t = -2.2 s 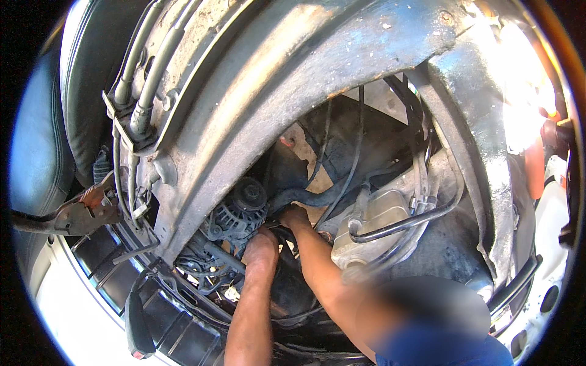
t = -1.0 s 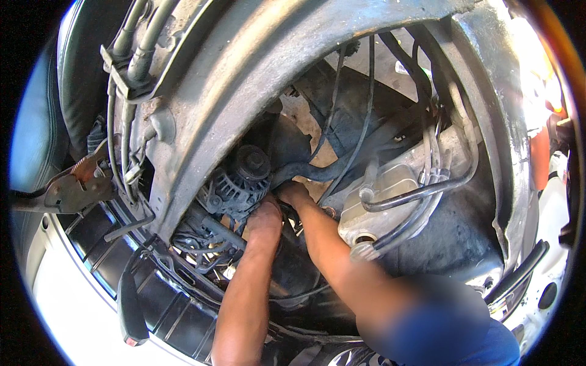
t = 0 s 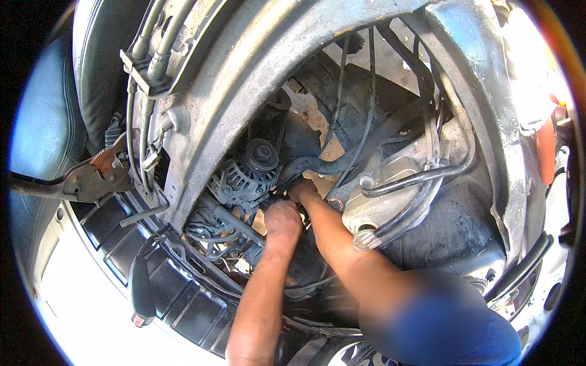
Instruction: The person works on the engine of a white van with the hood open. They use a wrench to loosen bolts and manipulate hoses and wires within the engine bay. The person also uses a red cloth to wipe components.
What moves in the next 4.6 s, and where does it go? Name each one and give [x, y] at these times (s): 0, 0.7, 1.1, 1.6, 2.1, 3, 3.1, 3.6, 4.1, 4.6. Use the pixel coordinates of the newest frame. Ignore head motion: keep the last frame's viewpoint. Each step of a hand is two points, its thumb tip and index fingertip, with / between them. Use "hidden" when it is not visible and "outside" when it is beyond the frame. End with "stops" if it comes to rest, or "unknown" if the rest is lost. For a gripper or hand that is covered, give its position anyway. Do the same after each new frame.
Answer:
chrome ratchet wrench: [286, 197] [282, 196] [282, 193] hidden hidden hidden hidden hidden [309, 205] [313, 197]
left hand: [290, 212]/[288, 210] [298, 212]/[295, 209] [305, 223]/[300, 213] [297, 204]/[291, 198] [297, 214]/[291, 203] [305, 219]/[298, 211] [305, 219]/[300, 209] [302, 210]/[298, 205] [253, 251]/[249, 247] [255, 241]/[254, 240]
right hand: [289, 192]/[292, 185] [283, 191]/[291, 186] [285, 186]/[293, 181] [282, 189]/[290, 183] [287, 186]/[293, 180] [290, 190]/[293, 185] [291, 190]/[294, 185] [288, 189]/[293, 182] [302, 189]/[303, 186] [304, 187]/[310, 182]

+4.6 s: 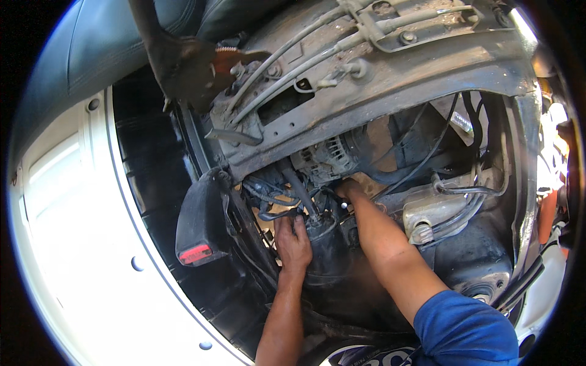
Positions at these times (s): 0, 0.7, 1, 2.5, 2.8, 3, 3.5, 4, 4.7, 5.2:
chrome ratchet wrench: [342, 202] [351, 201] [352, 191] [511, 336] [541, 292] [547, 275] [542, 259] [542, 255] [540, 260] [541, 253]
left hand: [299, 218]/[294, 218] [304, 214]/[298, 212] [302, 210]/[296, 207] [311, 211]/[284, 202] [310, 209]/[280, 202] [305, 214]/[280, 208] [299, 219]/[271, 216] [313, 229]/[277, 225] [306, 233]/[274, 228] [307, 225]/[273, 222]
right hand: [337, 191]/[342, 188] [348, 182]/[351, 178] [350, 181]/[354, 177] [496, 345]/[520, 328] [531, 305]/[551, 280] [539, 289]/[555, 264] [543, 257]/[549, 241] [545, 254]/[547, 241] [544, 257]/[547, 245] [545, 253]/[548, 240]

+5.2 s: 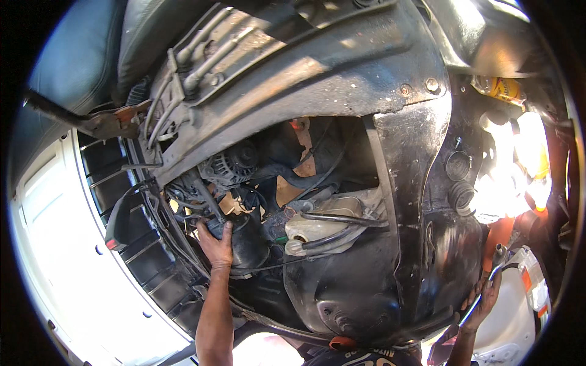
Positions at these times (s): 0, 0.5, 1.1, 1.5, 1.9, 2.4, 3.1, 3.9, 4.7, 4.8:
chrome ratchet wrench: [486, 282] [487, 283] [485, 291] [486, 286] [485, 283] [476, 255] [463, 228] [468, 232] stops
left hand: [227, 223]/[201, 218] [233, 218]/[209, 215] [235, 210]/[209, 205] [237, 212]/[211, 208] [232, 208]/[207, 201] [230, 209]/[206, 200] [233, 211]/[211, 203] [231, 203]/[221, 202] [228, 182]/[227, 183] [229, 187]/[225, 187]
right hand: [490, 284]/[499, 267] [495, 276]/[505, 257] [492, 269]/[507, 251] [495, 265]/[506, 247] [488, 261]/[508, 245] [466, 245]/[480, 219] [466, 224]/[470, 212] [485, 269]/[492, 260] [478, 270]/[483, 261] [477, 272]/[482, 263]

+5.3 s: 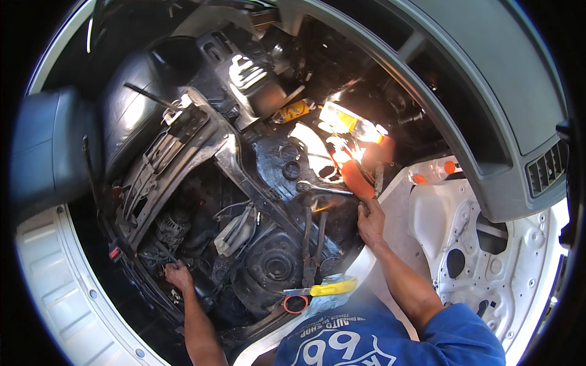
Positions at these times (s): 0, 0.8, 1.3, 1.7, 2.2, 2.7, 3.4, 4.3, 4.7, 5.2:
long dark metal pliers: [312, 249] [315, 250] [273, 302] [228, 298] [208, 266] [202, 260] [197, 262] [199, 263] [204, 262] [198, 257]
left hand: [179, 261]/[174, 266] [253, 289]/[245, 282] [276, 288]/[273, 273] [216, 287]/[226, 274] [198, 265]/[209, 251] [196, 259]/[205, 246] [196, 260]/[201, 249] [191, 264]/[182, 260] stops
right hand: [361, 205]/[361, 198] [309, 212]/[312, 204] [310, 267]/[315, 273] [250, 302]/[246, 297] [232, 279]/[231, 265] [215, 286]/[214, 264] [206, 285]/[201, 261] [217, 279]/[211, 259] [221, 279]/[212, 256] [213, 277]/[204, 251]

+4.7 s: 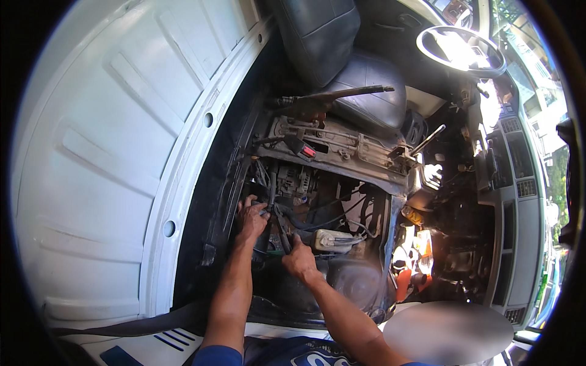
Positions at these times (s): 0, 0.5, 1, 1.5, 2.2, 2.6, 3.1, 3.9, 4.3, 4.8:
long dark metal pliers: [283, 229] [285, 220] [341, 231] [377, 277] stops
green-handled screwdriver: hidden hidden hidden hidden [274, 243] [270, 238] [304, 225] [288, 218] [282, 225] [308, 247]
left hand: [268, 216]/[265, 206] [267, 216]/[264, 202] [270, 213]/[262, 209] [265, 205]/[257, 197] [257, 202]/[251, 202] [260, 204]/[248, 202] [271, 201]/[253, 203] [272, 197]/[250, 204] [270, 198]/[247, 197] [263, 203]/[251, 203]
right hand: [288, 255]/[295, 233] [286, 247]/[296, 224] [347, 267]/[353, 236] [369, 305]/[384, 285] [282, 244]/[281, 242] [272, 247]/[272, 247] [316, 232]/[319, 233] [294, 223]/[291, 220] [289, 233]/[285, 230] [315, 257]/[315, 254]

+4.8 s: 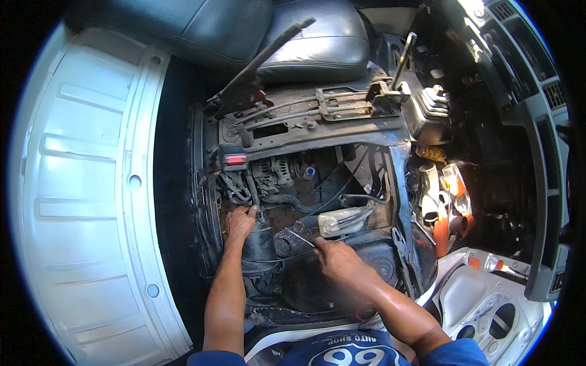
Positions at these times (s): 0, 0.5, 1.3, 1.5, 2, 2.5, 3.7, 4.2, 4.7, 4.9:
green-handled screwdriver: [309, 242] [387, 222] [442, 248] [442, 248] [441, 254] hidden hidden hidden hidden hidden
left hand: [255, 207]/[246, 210] [238, 210]/[223, 211] [222, 210]/[216, 210] [220, 210]/[214, 210] [233, 215]/[217, 214] [230, 223]/[220, 224] [226, 221]/[214, 222] [228, 220]/[213, 224] [231, 221]/[212, 225] [230, 218]/[214, 220]
right hand: [319, 252]/[320, 247] [396, 236]/[396, 221] [443, 256]/[440, 247] [444, 255]/[440, 247] [442, 261]/[436, 256] [443, 259]/[438, 261] unknown

